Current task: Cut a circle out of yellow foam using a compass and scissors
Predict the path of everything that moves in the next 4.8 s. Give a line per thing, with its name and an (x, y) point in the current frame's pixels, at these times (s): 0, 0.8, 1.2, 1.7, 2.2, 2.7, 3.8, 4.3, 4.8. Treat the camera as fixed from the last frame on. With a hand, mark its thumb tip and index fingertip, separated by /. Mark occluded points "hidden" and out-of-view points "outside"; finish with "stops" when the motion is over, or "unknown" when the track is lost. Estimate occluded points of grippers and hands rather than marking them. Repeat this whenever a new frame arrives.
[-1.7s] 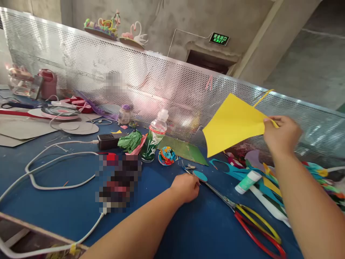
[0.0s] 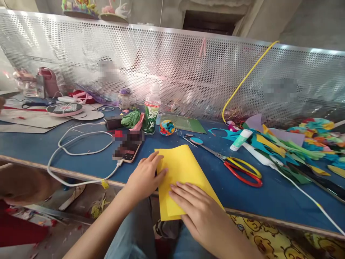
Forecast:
left hand: (165, 168)/(164, 157) (166, 171)/(165, 164) (166, 170)/(165, 164) (166, 171)/(165, 164) (166, 170)/(165, 164) (169, 168)/(167, 165) (183, 170)/(179, 168) (198, 173)/(200, 163) (196, 155)/(189, 144)
right hand: (184, 206)/(165, 192) (183, 163)/(179, 154) unknown

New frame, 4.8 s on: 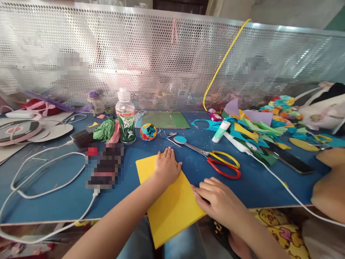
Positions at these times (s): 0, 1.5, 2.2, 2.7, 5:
yellow foam sheet: (169, 199) (161, 219) (167, 216) (162, 220) outside
left hand: (181, 161)/(173, 149) (163, 194)/(161, 175) (143, 192)/(142, 176) (127, 188)/(128, 177) outside/(164, 236)
right hand: (197, 188)/(194, 193) (172, 195)/(163, 183) (201, 192)/(194, 184) (212, 235)/(211, 246) outside/(227, 257)

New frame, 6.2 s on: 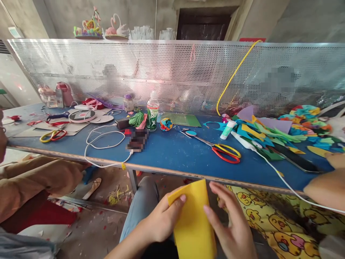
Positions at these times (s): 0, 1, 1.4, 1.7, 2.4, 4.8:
yellow foam sheet: (193, 219) (202, 233) (204, 239) (205, 242) (204, 242) hidden
left hand: (186, 195)/(195, 191) (197, 214)/(205, 207) (192, 213)/(196, 215) (189, 219)/(192, 219) (192, 220)/(192, 220) unknown
right hand: (207, 207)/(206, 187) (214, 207)/(212, 210) (217, 217)/(215, 220) (214, 222)/(212, 226) (216, 219)/(214, 221) (205, 183)/(211, 165)

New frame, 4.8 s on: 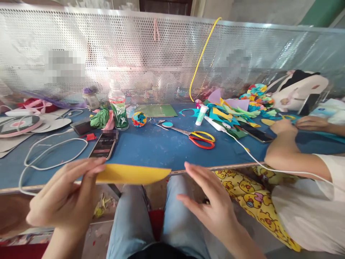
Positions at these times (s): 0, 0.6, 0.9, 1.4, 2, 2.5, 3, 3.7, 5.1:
yellow foam sheet: hidden (154, 158) (154, 158) (154, 159) (153, 160) (147, 144) (147, 146) (146, 148) (150, 155)
blue and silver drawing compass: (161, 122) (161, 122) (161, 122) (161, 122) (161, 122) (161, 122) (161, 122) (159, 123) (151, 126)
right hand: (183, 190)/(185, 170) (156, 178)/(149, 171) (167, 170)/(160, 168) (174, 165)/(168, 165) (150, 157)/(143, 141) (164, 149)/(155, 153) (168, 150)/(162, 139) (161, 126)/(158, 127) (154, 118)/(154, 117)

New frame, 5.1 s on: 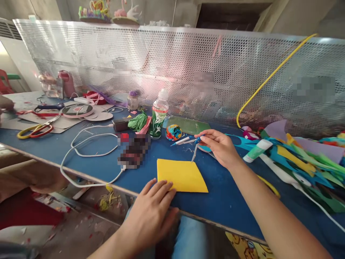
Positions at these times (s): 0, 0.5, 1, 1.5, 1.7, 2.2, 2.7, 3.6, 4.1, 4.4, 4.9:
blue and silver drawing compass: (190, 142) (176, 158) (182, 158) (180, 156) (179, 158) (176, 157) (173, 157) (170, 156) (169, 159) stops
left hand: (176, 208)/(179, 190) (161, 183)/(164, 174) (170, 164)/(172, 163) (167, 160)/(168, 160) (169, 163)/(169, 162) (170, 165)/(168, 164) (166, 166)/(168, 160) (161, 166)/(162, 160) (161, 168)/(163, 163) (162, 169)/(164, 165) (161, 167)/(163, 166)
right hand: (201, 136)/(200, 134) (185, 153)/(182, 151) (185, 163)/(179, 150) (182, 165)/(180, 162) (181, 165)/(180, 162) (177, 164)/(171, 159) (174, 163)/(167, 158) (176, 154)/(171, 142) (173, 150)/(170, 149) (174, 150)/(170, 148) (172, 152)/(170, 151)

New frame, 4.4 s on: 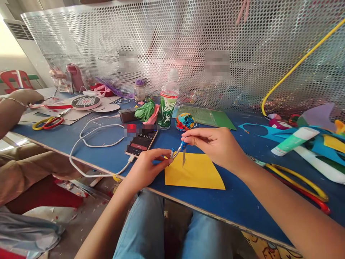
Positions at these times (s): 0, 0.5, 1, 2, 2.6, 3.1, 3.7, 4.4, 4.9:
blue and silver drawing compass: (181, 150) (180, 151) (181, 150) (177, 154) (196, 157) (180, 158) (178, 167) (207, 178) (207, 178)
left hand: (172, 160)/(174, 156) (171, 159)/(173, 158) (171, 160)/(177, 146) (178, 180)/(173, 146) (181, 186)/(171, 146) (181, 192)/(174, 152) (182, 192)/(174, 149) (180, 190)/(174, 149) (182, 185)/(173, 147)
right hand: (186, 139)/(182, 137) (184, 141)/(181, 140) (186, 140)/(182, 139) (181, 138)/(177, 142) (205, 147)/(205, 148) (175, 147)/(187, 150) (186, 160)/(196, 165) (195, 146)/(196, 154) (215, 186)/(224, 183)

